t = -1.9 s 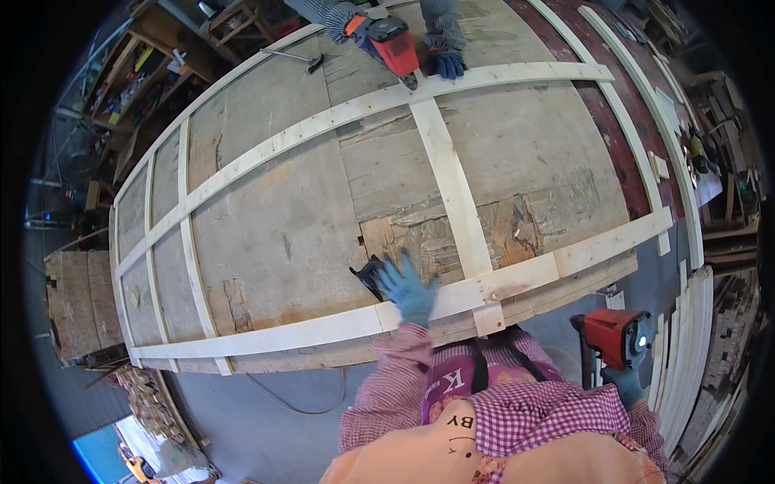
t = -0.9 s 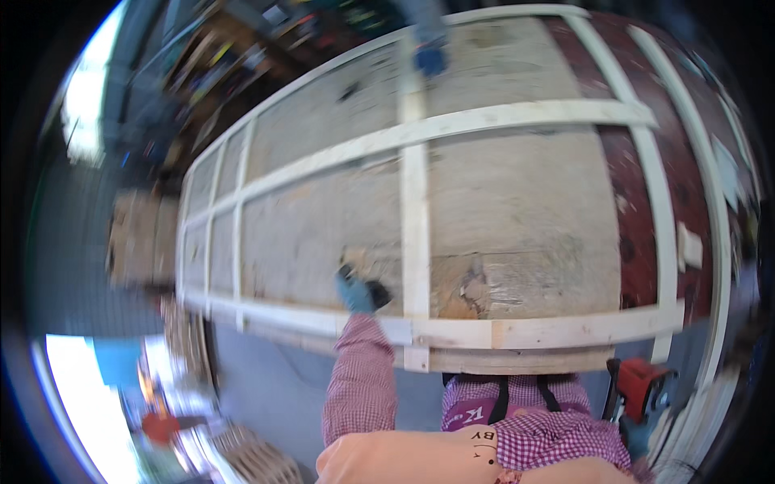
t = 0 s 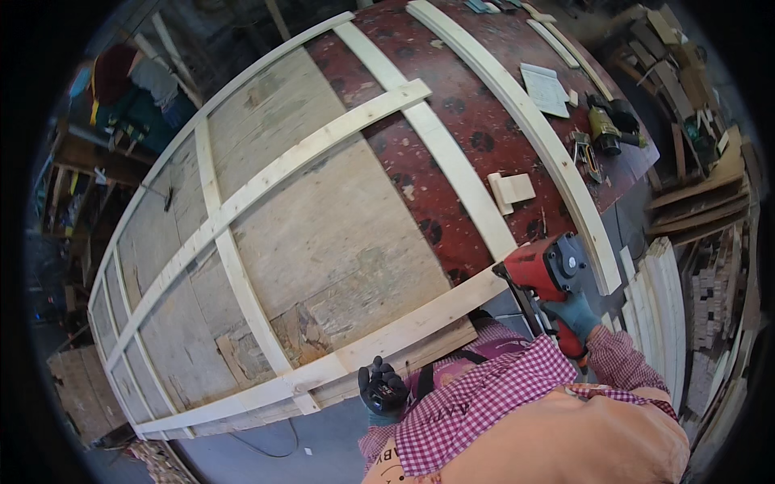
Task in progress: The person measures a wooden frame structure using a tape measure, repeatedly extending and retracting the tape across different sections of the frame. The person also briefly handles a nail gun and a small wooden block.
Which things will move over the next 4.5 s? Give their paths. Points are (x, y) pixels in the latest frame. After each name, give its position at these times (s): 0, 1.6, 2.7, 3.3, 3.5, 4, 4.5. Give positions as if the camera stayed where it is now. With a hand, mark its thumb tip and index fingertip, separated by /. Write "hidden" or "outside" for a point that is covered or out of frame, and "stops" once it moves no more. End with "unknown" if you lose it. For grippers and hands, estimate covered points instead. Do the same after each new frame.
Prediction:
red pneumatic nail gun: (542, 278) (525, 144) (536, 154) stops
black tape measure with green blade: (386, 390) (463, 331) (470, 255) (469, 250) (464, 272) (349, 416) outside
left hand: (362, 369)/(377, 359) (438, 307)/(446, 306) (441, 252)/(448, 262) (477, 259)/(423, 241) (489, 273)/(417, 258) (376, 404)/(330, 393) (296, 482)/(275, 479)
right hand: (544, 302)/(550, 278) (535, 169)/(538, 153) (485, 259)/(461, 238) (482, 261)/(464, 255) (471, 277)/(450, 274) (365, 400)/(357, 393) (273, 460)/(267, 457)

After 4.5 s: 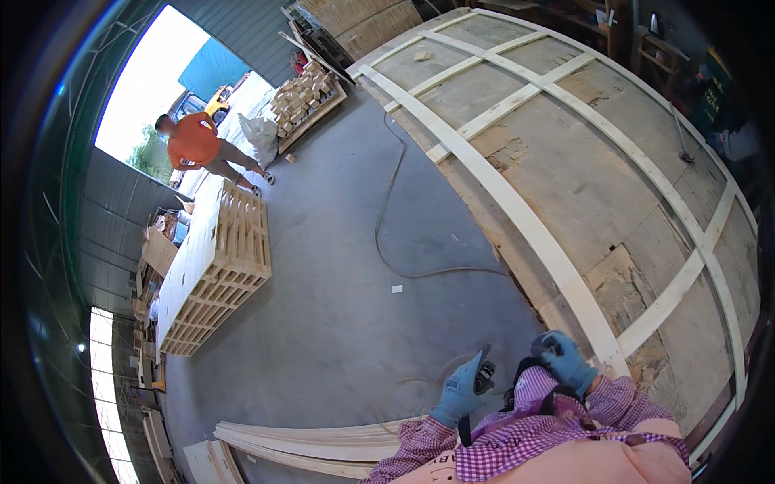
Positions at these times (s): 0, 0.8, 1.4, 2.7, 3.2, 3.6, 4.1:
black tape measure with green blade: (483, 379) hidden hidden hidden hidden hidden (443, 239)
pale wooden cross slat: (506, 106) (506, 106) (523, 102) (582, 144) (554, 132) (553, 129) (568, 137)
left hand: (491, 382)/(487, 349) (427, 185)/(415, 172) (441, 184)/(431, 170) (430, 219)/(427, 199) (435, 227)/(428, 205) (437, 214)/(431, 199) (458, 224)/(458, 234)
right hand: (538, 359)/(536, 346) (520, 146)/(520, 133) (496, 127)/(494, 125) (521, 175)/(518, 168) (512, 163)/(509, 159) (514, 164)/(510, 160) (535, 165)/(530, 161)

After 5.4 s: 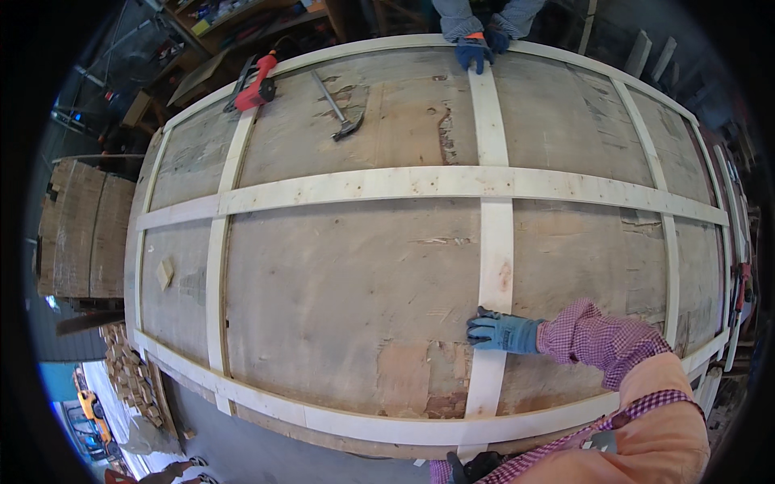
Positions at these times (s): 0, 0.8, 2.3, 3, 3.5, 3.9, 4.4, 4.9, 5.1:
black tape measure with green blade: (482, 465) (477, 467) (570, 426) (519, 369) (624, 210) (548, 157) (564, 153) (545, 134) (537, 129)
left hand: (445, 425)/(472, 423) (446, 448)/(480, 444) (474, 405)/(454, 385) (484, 356)/(479, 357) (250, 189)/(280, 180) (343, 152)/(350, 154) (336, 153)/(341, 152) (391, 147)/(373, 130) (387, 151)/(370, 136)
right hand: (489, 343)/(477, 344) (497, 357)/(476, 339) (560, 437)/(566, 404) (525, 394)/(513, 327) (627, 224)/(618, 208) (558, 172)/(543, 156) (572, 165)/(557, 150) (555, 144)/(544, 130) (544, 139)/(533, 126)

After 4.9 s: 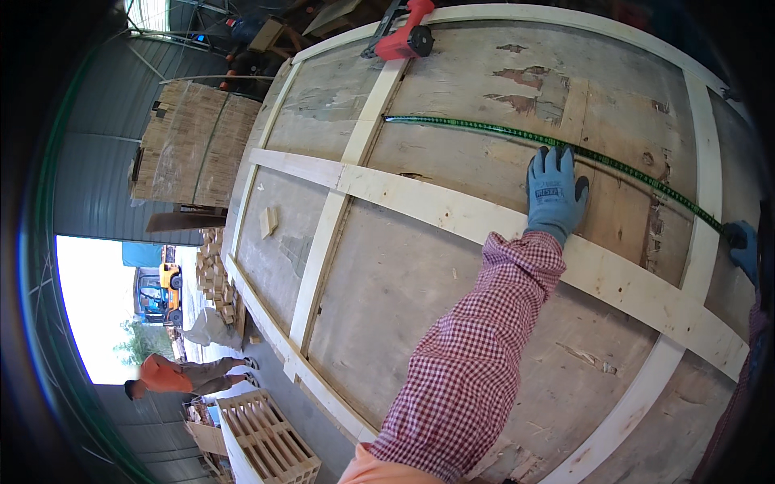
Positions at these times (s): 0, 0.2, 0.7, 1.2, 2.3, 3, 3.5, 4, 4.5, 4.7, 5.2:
black tape measure with green blade: (734, 235) (730, 225) (734, 222) (731, 218) (724, 215) (727, 216) (724, 213) (732, 214) (728, 213) stops
pale wooden cross slat: (662, 361) (662, 361) (662, 361) (662, 361) (662, 361) (662, 361) (637, 367) (638, 357) stops
left hand: (583, 185)/(566, 151) (576, 189)/(561, 158) (580, 188)/(569, 161) (579, 187)/(569, 162) (562, 183)/(553, 160) (607, 255)/(617, 232) (623, 430)/(623, 423) (606, 385)/(624, 351) (608, 393)/(629, 350) (607, 383)/(625, 346) (606, 375)/(620, 334)
right hand: (737, 254)/(734, 230) (732, 244)/(727, 219) (736, 236)/(733, 211) (736, 234)/(731, 212) (723, 229)/(717, 209) (723, 228)/(718, 209) (719, 226)/(714, 206) (728, 227)/(725, 205) (724, 226)/(723, 203) (722, 225)/(721, 203) (717, 224)/(718, 198)

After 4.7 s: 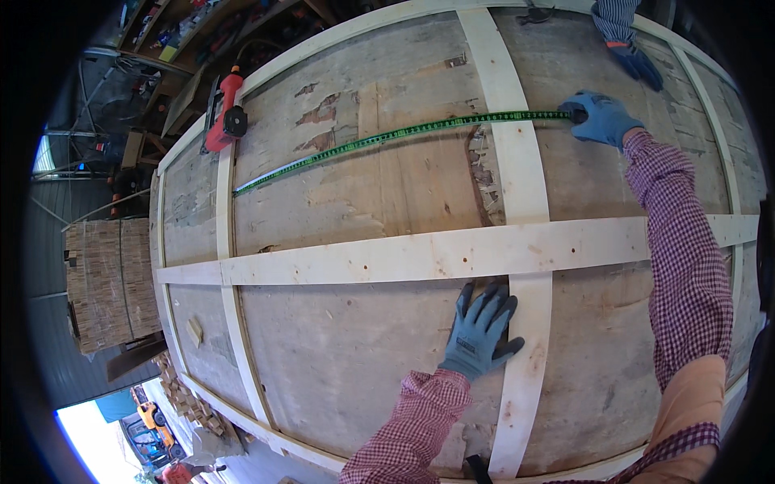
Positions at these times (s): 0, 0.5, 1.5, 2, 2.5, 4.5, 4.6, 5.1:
right hand: (577, 128)/(568, 108) (572, 130)/(563, 106) (590, 119)/(577, 96) (585, 121)/(570, 101) (566, 128)/(558, 107) stops

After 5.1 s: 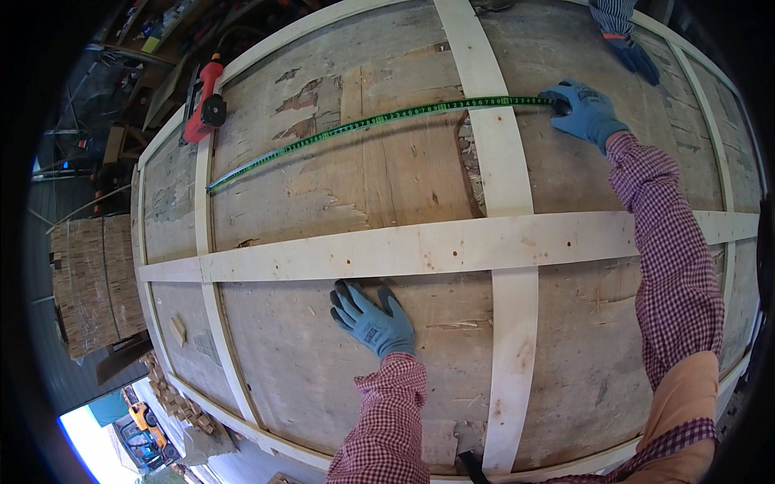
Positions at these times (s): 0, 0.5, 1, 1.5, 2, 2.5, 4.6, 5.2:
black tape measure with green blade: (559, 104) (560, 104) (560, 107) (558, 109) (558, 108) (557, 109) outside (421, 410)
left hand: (380, 290)/(345, 280) (381, 290)/(346, 281) (382, 290)/(347, 281) (381, 291)/(345, 282) (381, 291)/(346, 281) (381, 292)/(345, 282) (504, 479)/(500, 451) (449, 388)/(439, 367)
right hand: (557, 119)/(547, 93) (557, 120)/(547, 97) (557, 122)/(550, 96) (555, 123)/(549, 96) (554, 122)/(548, 96) (552, 124)/(547, 96) outside (494, 361)/(480, 350)

